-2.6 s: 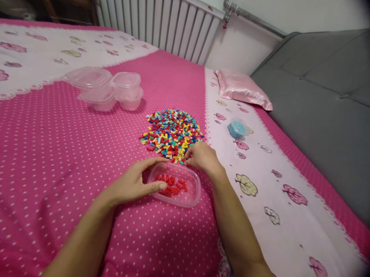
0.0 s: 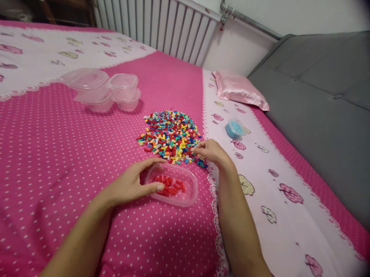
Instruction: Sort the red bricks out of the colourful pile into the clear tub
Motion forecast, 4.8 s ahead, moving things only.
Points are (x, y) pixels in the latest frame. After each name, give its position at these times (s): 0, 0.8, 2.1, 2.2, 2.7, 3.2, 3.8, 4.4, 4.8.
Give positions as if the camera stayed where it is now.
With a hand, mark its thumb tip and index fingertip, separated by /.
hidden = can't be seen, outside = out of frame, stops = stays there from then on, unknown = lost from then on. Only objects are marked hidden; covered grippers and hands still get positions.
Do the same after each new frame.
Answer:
handful of small red bricks: hidden (198, 134) (190, 137) (189, 138) (201, 136) hidden hidden hidden (188, 142)
right hand: (191, 150)/(194, 155) (198, 132)/(200, 131) (187, 145)/(189, 144) (187, 142)/(189, 141) (204, 130)/(205, 126) (188, 150)/(188, 150) (189, 157)/(186, 153) (189, 157)/(187, 156) (186, 147)/(188, 145)

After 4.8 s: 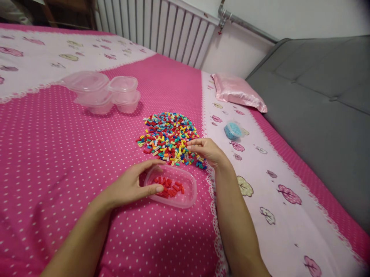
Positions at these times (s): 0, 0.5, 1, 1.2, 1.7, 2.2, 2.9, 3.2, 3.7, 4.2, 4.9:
handful of small red bricks: (187, 144) (200, 141) (200, 141) (199, 143) (197, 147) (195, 150) (208, 138) (206, 145) hidden hidden (188, 145)
right hand: (186, 149)/(187, 147) (197, 133)/(198, 130) (200, 127)/(199, 130) (194, 133)/(196, 137) (186, 163)/(186, 161) (184, 158)/(186, 157) (214, 131)/(210, 130) (205, 128)/(204, 133) (196, 133)/(198, 138) (192, 159)/(189, 157) (187, 147)/(189, 146)

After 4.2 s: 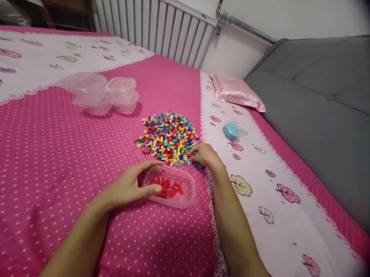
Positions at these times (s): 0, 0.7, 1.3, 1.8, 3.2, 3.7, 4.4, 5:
handful of small red bricks: hidden (187, 145) (194, 146) (183, 155) hidden hidden hidden hidden
left hand: (162, 187)/(164, 165) (162, 187)/(163, 165) (162, 187)/(163, 165) (163, 186)/(164, 164) (140, 164)/(132, 154) (140, 184)/(132, 165) (142, 183)/(133, 163) (143, 184)/(133, 163)
right hand: (191, 160)/(188, 157) (185, 147)/(187, 146) (192, 136)/(188, 136) (177, 135)/(174, 149) (188, 155)/(193, 148) (186, 166)/(195, 154) (188, 165)/(195, 154) (190, 165)/(196, 155)

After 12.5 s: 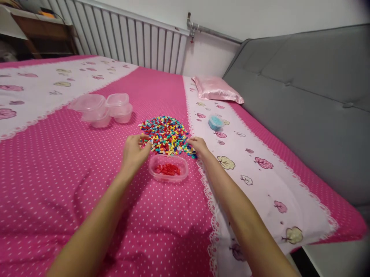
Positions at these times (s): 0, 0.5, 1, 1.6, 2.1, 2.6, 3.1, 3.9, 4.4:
left hand: (149, 143)/(149, 138) (155, 148)/(154, 140) (156, 152)/(156, 145) (155, 155)/(154, 146) stops
right hand: (186, 140)/(185, 141) (186, 139)/(182, 138) (179, 141)/(174, 138) (181, 145)/(178, 142) (183, 146)/(180, 144) (183, 134)/(185, 130) (182, 135)/(182, 136) (178, 143)/(179, 143) (179, 142)/(180, 142)

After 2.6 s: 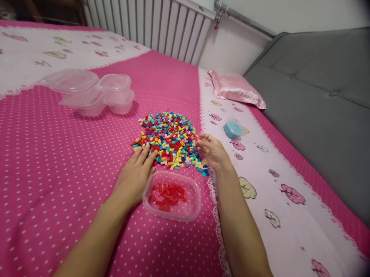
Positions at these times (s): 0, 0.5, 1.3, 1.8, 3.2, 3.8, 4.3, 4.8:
right hand: (197, 142)/(200, 137) (194, 142)/(194, 142) (187, 151)/(188, 150) (188, 151)/(189, 150) (189, 147)/(186, 141) (187, 148)/(188, 147) (190, 143)/(190, 143) (193, 143)/(193, 141)

